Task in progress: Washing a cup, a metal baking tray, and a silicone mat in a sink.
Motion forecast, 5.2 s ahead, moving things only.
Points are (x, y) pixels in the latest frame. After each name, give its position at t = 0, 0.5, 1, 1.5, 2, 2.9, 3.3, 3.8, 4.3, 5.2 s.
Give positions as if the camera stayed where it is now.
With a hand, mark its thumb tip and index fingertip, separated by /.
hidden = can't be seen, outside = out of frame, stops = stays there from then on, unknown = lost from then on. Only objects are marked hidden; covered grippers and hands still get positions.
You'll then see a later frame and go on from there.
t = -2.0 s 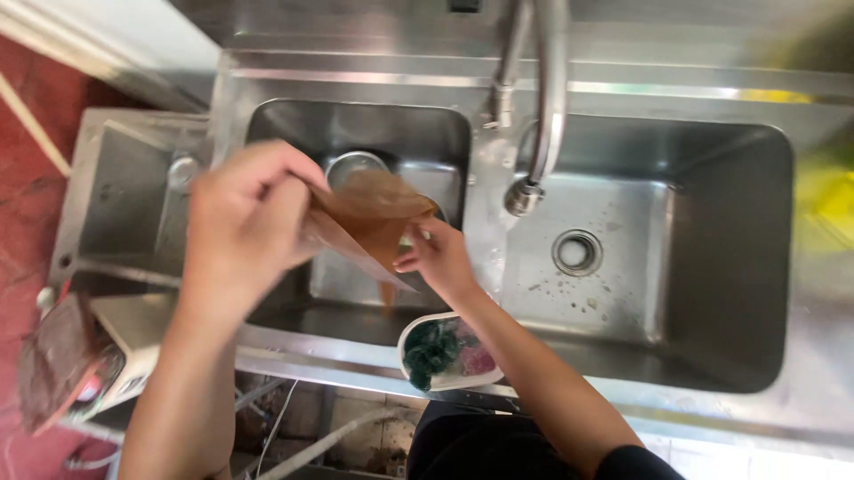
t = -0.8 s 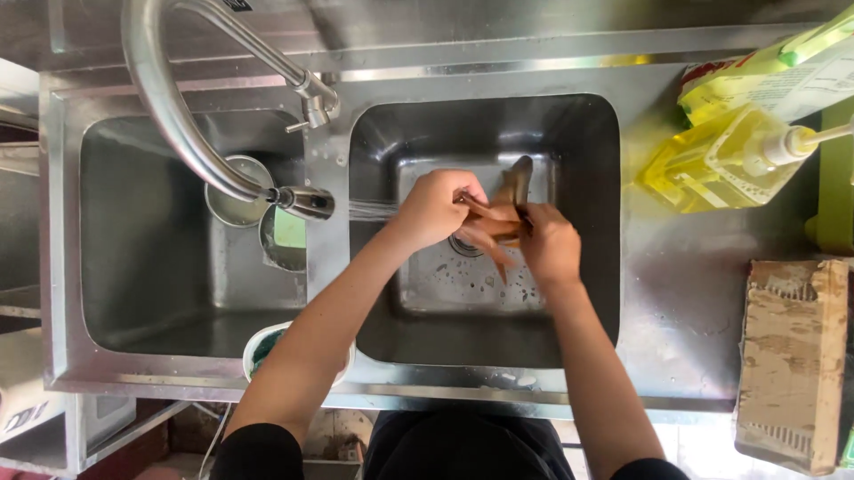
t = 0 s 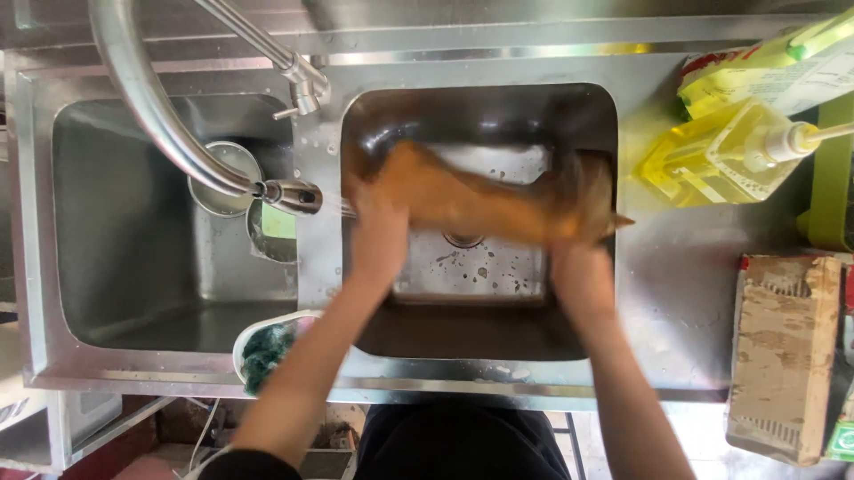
brown silicone mat: (483, 203) (460, 222) (465, 223) (464, 212) (469, 224) (467, 223) (466, 228) (466, 228) (466, 222) (476, 231)
dark green scouring pad: (266, 353) (290, 334) (247, 354) (493, 228) (455, 173) (516, 239) (493, 238) (474, 207) (431, 213) (495, 223)
left hand: (399, 219)/(399, 219) (283, 349)/(280, 332) (235, 362)/(246, 321) (494, 230)/(490, 218) (448, 178)/(445, 161) (492, 246)/(506, 228) (485, 255)/(490, 233) (481, 227)/(482, 210) (445, 230)/(429, 226) (484, 237)/(488, 218)
right hand: (556, 247)/(554, 253) (456, 273)/(458, 269) (492, 276)/(493, 275) (497, 282)/(505, 292) (491, 286)/(527, 283) (491, 285)/(538, 283) (491, 286)/(537, 286) (491, 287)/(533, 286) (494, 301)/(528, 297) (474, 262)/(520, 241)

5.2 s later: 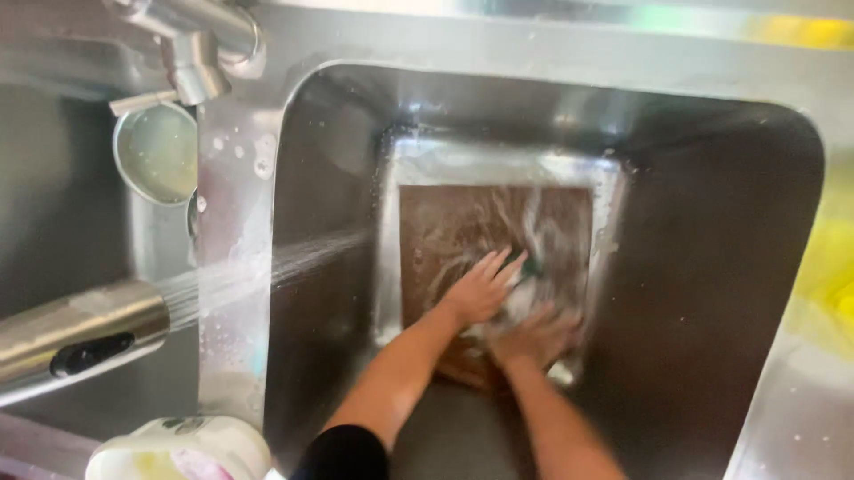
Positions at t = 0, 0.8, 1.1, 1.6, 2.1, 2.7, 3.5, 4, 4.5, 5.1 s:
brown silicone mat: (494, 273) (494, 293) (481, 272) (479, 289) (488, 296) (513, 254) (505, 265) (497, 265) (475, 300) (478, 284)
dark green scouring pad: (522, 265) (474, 236) (431, 168) (469, 184) (394, 263) (505, 195) (491, 178) (469, 173) (550, 281) (533, 270)
left hand: (503, 283)/(513, 257) (465, 269)/(475, 248) (432, 208)/(439, 180) (475, 236)/(484, 203) (430, 277)/(388, 269) (521, 208)/(496, 166) (501, 191)/(497, 180) (468, 194)/(479, 171) (552, 269)/(562, 235) (540, 281)/(553, 279)
right hand: (483, 319)/(554, 300) (516, 231)/(514, 197) (543, 247)/(542, 252) (550, 311)/(545, 318) (539, 263)/(563, 252) (557, 305)/(562, 320) (518, 328)/(558, 317) (544, 290)/(569, 269) (536, 345)/(540, 351) (559, 374)/(562, 382)

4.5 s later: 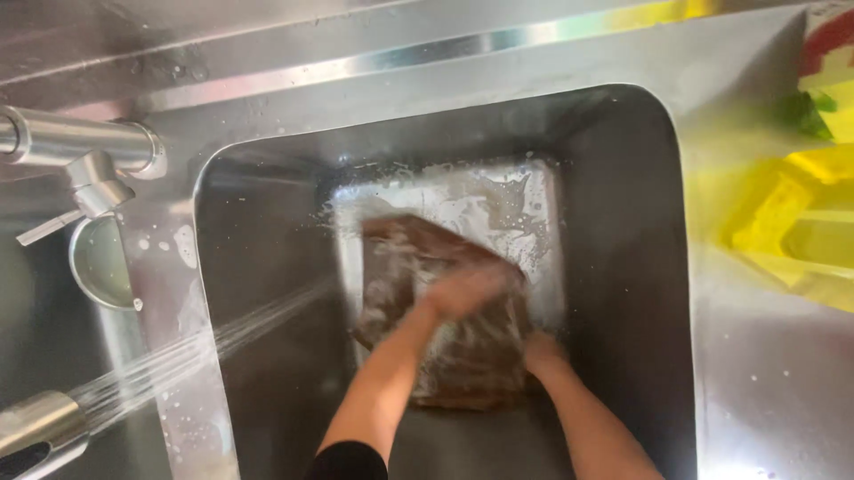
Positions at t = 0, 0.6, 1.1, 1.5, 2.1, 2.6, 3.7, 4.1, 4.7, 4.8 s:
brown silicone mat: (447, 313) (449, 296) (450, 299) (451, 304) (478, 263) (477, 267) (488, 263) (454, 284) stops
dark green scouring pad: (500, 276) (489, 270) (450, 225) (380, 258) (476, 273) (464, 292) (400, 214) (425, 271) (470, 289) (421, 258)
left hand: (498, 264)/(500, 230) (497, 278)/(511, 273) (442, 254)/(453, 233) (387, 264)/(368, 245) (481, 284)/(487, 283) (462, 293)/(476, 286) (407, 234)/(386, 222) (442, 283)/(435, 265) (406, 257)/(408, 244) (419, 280)/(425, 267)
right hand: (524, 341)/(531, 346) (554, 363)/(560, 370) (533, 329)/(546, 335) (490, 278)/(504, 278) (511, 286)/(522, 279) (491, 306)/(510, 302) (451, 340)/(456, 340) (457, 358)/(474, 339) (504, 338)/(522, 309) (509, 341)/(525, 311)

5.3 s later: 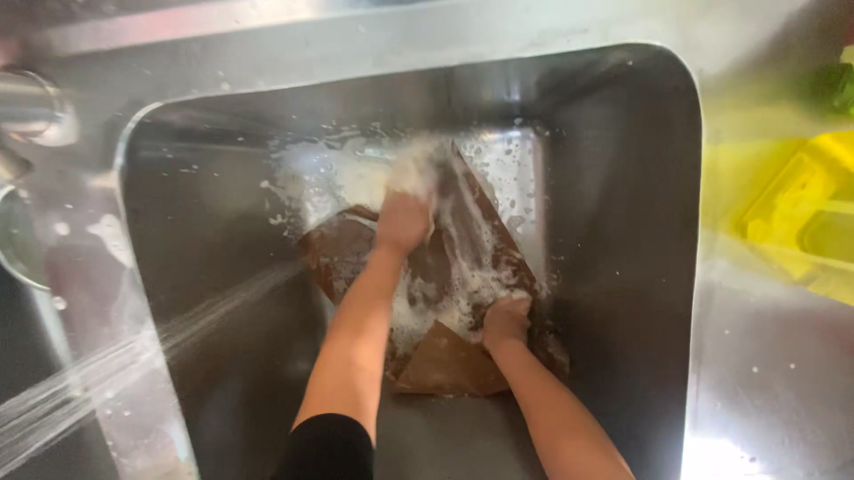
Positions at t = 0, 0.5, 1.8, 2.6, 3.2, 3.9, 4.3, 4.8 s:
brown silicone mat: (434, 273) (431, 275) (448, 259) (441, 254) (424, 286) (332, 376) (337, 417) (326, 411)
dark green scouring pad: (418, 171) (391, 241) (398, 297) (426, 282) outside outside stops
steel faucet spray head: outside outside outside outside outside (66, 382) outside outside
left hand: (420, 211)/(429, 183) (381, 286)/(391, 248) (410, 316)/(409, 313) (429, 320)/(423, 296) outside (39, 324)/(56, 298) outside unknown
right hand: (495, 316)/(510, 300) (466, 271)/(506, 242) (486, 332)/(509, 315) (476, 315)/(490, 293) (456, 257)/(473, 240) (388, 403)/(413, 345) (373, 378)/(347, 359) (384, 400)/(323, 346)

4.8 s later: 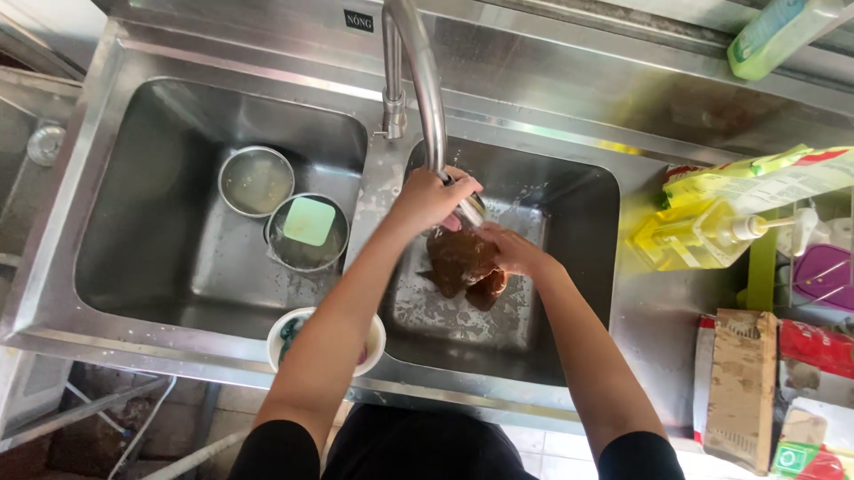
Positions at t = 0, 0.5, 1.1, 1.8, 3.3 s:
brown silicone mat: (464, 264) (484, 266) (479, 268) (498, 242) (497, 265)
steel faucet spray head: (467, 207) (441, 179) (469, 216) (471, 216) (457, 217)
left hand: (477, 185)/(476, 190) (462, 170)/(456, 180) (475, 187)/(481, 195) (471, 187)/(476, 194) (461, 186)/(464, 194)
right hand: (499, 256)/(475, 232) (526, 266)/(486, 242) (515, 245)/(509, 240) (529, 224)/(524, 214) (540, 258)/(526, 206)

